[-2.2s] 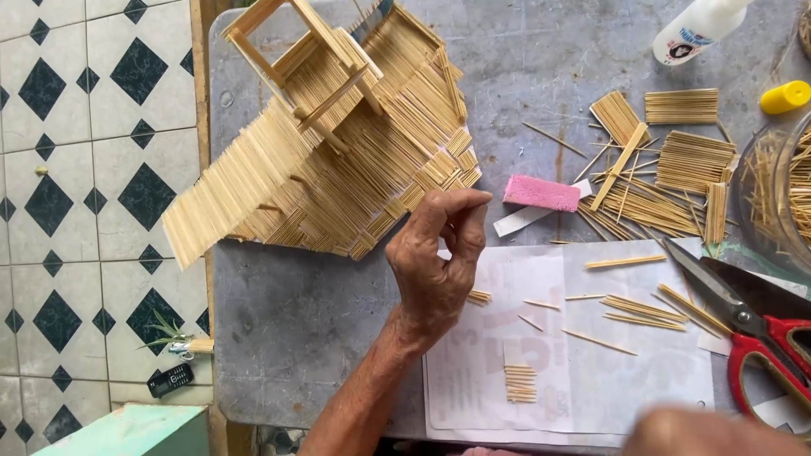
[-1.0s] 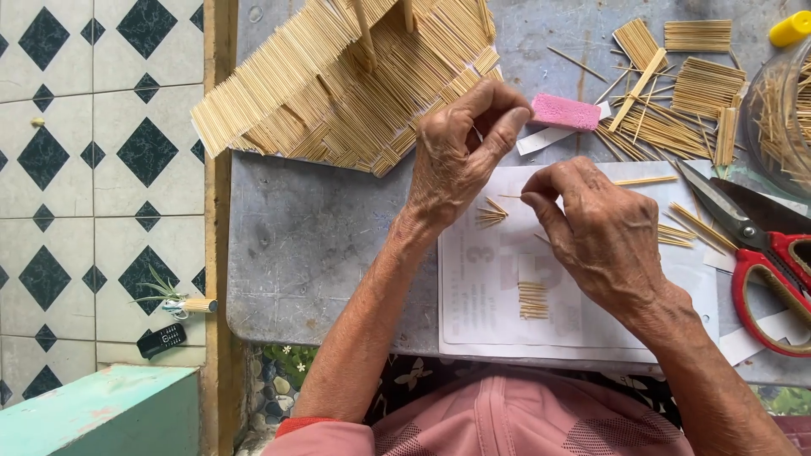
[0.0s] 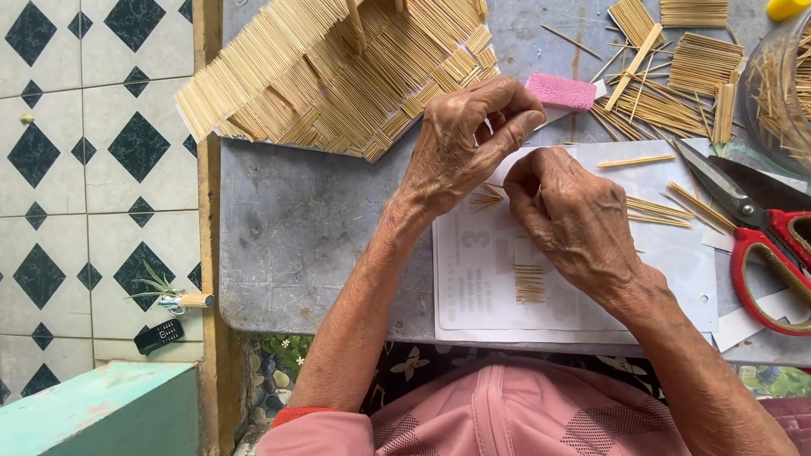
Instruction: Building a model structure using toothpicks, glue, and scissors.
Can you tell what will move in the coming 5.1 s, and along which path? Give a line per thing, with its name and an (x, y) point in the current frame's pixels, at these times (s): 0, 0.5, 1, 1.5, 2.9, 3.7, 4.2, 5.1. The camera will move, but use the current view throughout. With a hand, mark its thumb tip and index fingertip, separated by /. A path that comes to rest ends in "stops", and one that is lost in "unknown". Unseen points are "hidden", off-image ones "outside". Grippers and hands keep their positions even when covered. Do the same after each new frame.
short toothpick piece: (542, 222) (542, 222) (542, 222) (542, 222) (542, 222) (558, 200) (555, 108) hidden
left hand: (540, 113)/(530, 126) (541, 115)/(529, 127) (533, 104)/(523, 117) (531, 101)/(522, 113) (544, 122)/(543, 118) (544, 121)/(541, 121) (539, 112)/(543, 106) (532, 110)/(526, 121)
right hand: (523, 184)/(525, 185) (530, 181)/(532, 176) (514, 170)/(521, 165) (517, 170)/(529, 167) (560, 208)/(569, 206) (565, 204)/(576, 200) (570, 95)/(579, 90) (519, 138)/(559, 107)

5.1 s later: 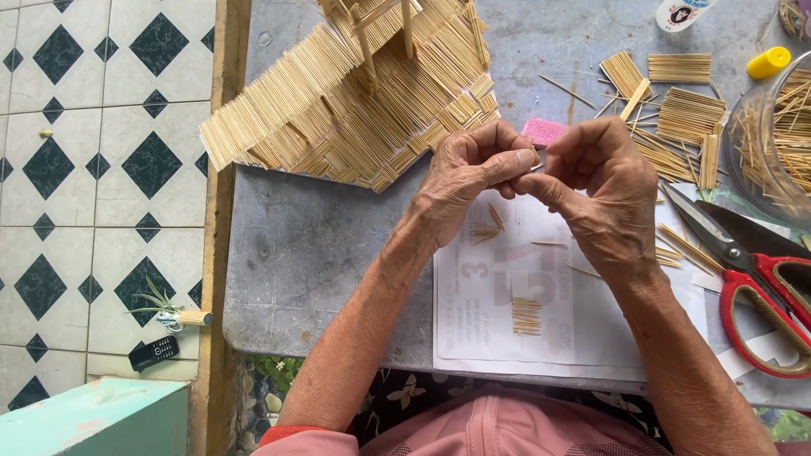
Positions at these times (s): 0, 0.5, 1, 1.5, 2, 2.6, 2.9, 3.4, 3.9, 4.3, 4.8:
red-handled scissors: (740, 262) (740, 262) (740, 262) (740, 262) (740, 262) (740, 262) (740, 262) (767, 263) (629, 229) (624, 230) (692, 233)
small bundle of short toothpick pieces: (535, 163) (535, 159) (533, 154) (545, 171) (545, 167) (551, 165) (556, 162) (570, 176) stops
left hand: (530, 156)/(525, 165) (533, 168)/(520, 175) (533, 160)/(521, 171) (538, 171)/(536, 187) (542, 174)/(534, 184) (549, 171)/(542, 175) (553, 169)/(552, 166) (563, 180)/(561, 179) (559, 191)/(572, 182) (567, 197)/(579, 190) (565, 178)/(564, 176)
right hand: (518, 180)/(555, 153) (517, 178)/(532, 148) (523, 181)/(542, 128) (553, 163)/(557, 169) (558, 156)/(551, 168) (576, 199)/(578, 186) (769, 311)/(793, 276) (747, 319)/(778, 271) (596, 287)/(669, 221) (587, 282)/(659, 227) (689, 278)/(730, 236)

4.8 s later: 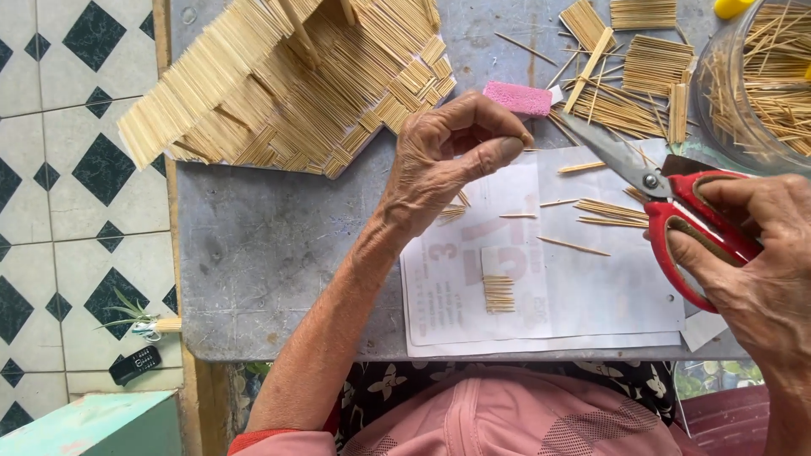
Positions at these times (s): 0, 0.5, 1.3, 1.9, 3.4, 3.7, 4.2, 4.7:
red-handled scissors: (661, 193) (733, 213) (711, 210) stops
small bundle of short toothpick pieces: (525, 143) (510, 125) (500, 115) (500, 122) (515, 141) (511, 134) (510, 139) (511, 143)
short toothpick piece: (517, 215) (517, 215) (517, 215) (511, 218) (520, 128) (517, 124) (512, 130) hidden
left hand: (521, 146)/(520, 144) (504, 129)/(505, 123) (495, 120)/(494, 120) (498, 126)/(497, 127) (515, 146)/(511, 149) (505, 141)/(505, 144) (508, 148)/(501, 160) (506, 149)/(501, 159)
right hand: (661, 241)/(700, 192) (724, 254)/(787, 221) (532, 221)/(536, 208) (515, 220)/(528, 213) (518, 128)/(530, 102) (521, 125)/(528, 109) (514, 128)/(525, 123) (514, 126)/(524, 121)

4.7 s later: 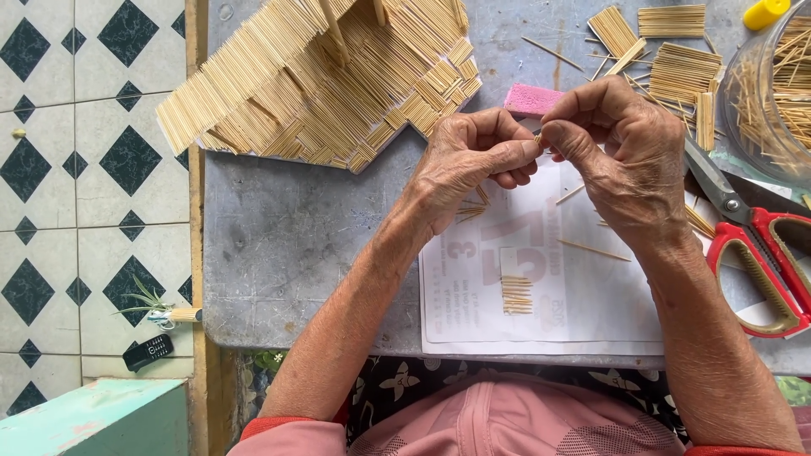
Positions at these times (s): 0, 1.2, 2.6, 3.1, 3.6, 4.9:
red-handled scissors: (738, 215) (765, 215) (659, 203) (638, 221) (632, 222) (632, 222)
pink sanding block: (535, 101) (535, 101) (535, 101) (535, 101) (546, 104) (575, 94)
small bundle of short toothpick pieces: (540, 142) (552, 144) (572, 161) (560, 144) (533, 113) (537, 129)
left hand: (536, 146)/(529, 157) (548, 149)/(548, 150) (564, 166)/(567, 163) (552, 150)/(555, 145) (527, 120)/(528, 116) (530, 132)/(530, 126)
right hand: (543, 126)/(554, 121) (750, 271)/(799, 227) (627, 246)/(683, 217) (653, 258)/(680, 223) (558, 137)/(571, 87) (572, 118)/(576, 69)

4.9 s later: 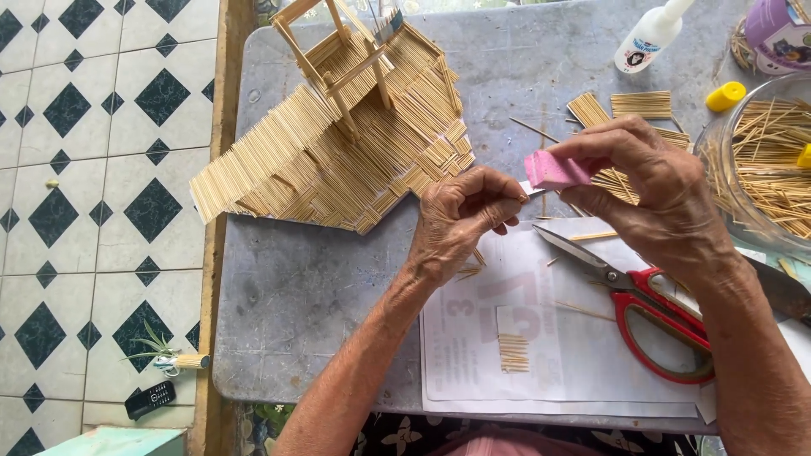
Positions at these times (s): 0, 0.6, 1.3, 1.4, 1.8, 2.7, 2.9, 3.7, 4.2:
pink sanding block: (558, 170) (534, 179) (550, 168) (529, 178) (538, 172) (532, 179) (528, 179) (561, 163) (581, 148)
small bundle of short toothpick pieces: (525, 200) (510, 192) (509, 188) (509, 192) (506, 186) (508, 191) (507, 191) (511, 192) (504, 234)
left hand: (519, 203)/(519, 197) (511, 191)/(511, 191) (512, 199)/(505, 196) (513, 201)/(507, 197) (504, 192)/(506, 190) (507, 193)/(507, 192) (506, 196)/(504, 193) (506, 200)/(509, 197) (499, 228)/(496, 236)
right hand: (555, 192)/(555, 153) (548, 189)/(550, 151) (548, 187)/(553, 150) (536, 192)/(538, 157) (543, 186)/(546, 151) (542, 189)/(542, 155) (533, 191)/(538, 157) (565, 178)/(570, 142) (580, 165)/(594, 129)

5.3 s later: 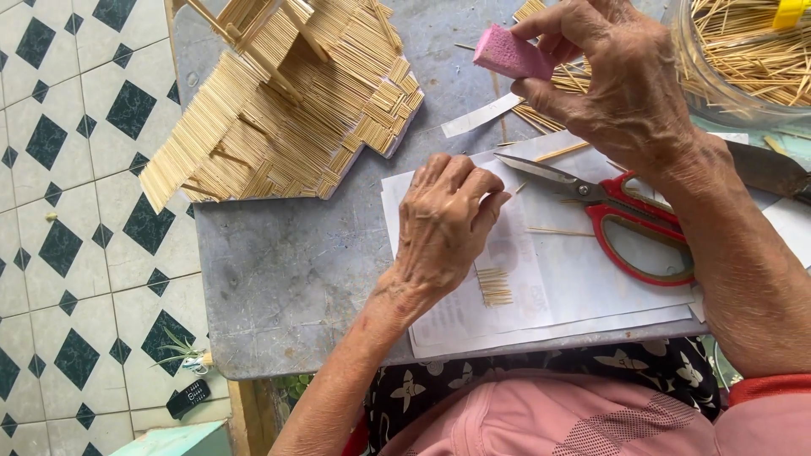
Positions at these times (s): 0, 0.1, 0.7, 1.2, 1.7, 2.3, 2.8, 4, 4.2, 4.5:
pink sanding block: (513, 54) (513, 53) (517, 53) (516, 54) (527, 56) (524, 79) (517, 75) stops
left hand: (507, 190)/(488, 197) (527, 190)/(499, 190) (490, 195)/(496, 201) (506, 197)/(508, 196) (490, 144)/(511, 146) (482, 117)/(496, 109) (466, 107)/(480, 78) (487, 119)/(482, 114) stops
right hand: (516, 81)/(522, 33) (518, 81)/(521, 33) (526, 78)/(528, 33) (521, 79)/(532, 39) (536, 81)/(532, 42) (524, 102)/(528, 53) (527, 124)/(538, 115) (547, 157)/(561, 152) (554, 203)/(564, 167) (558, 201)/(565, 171)

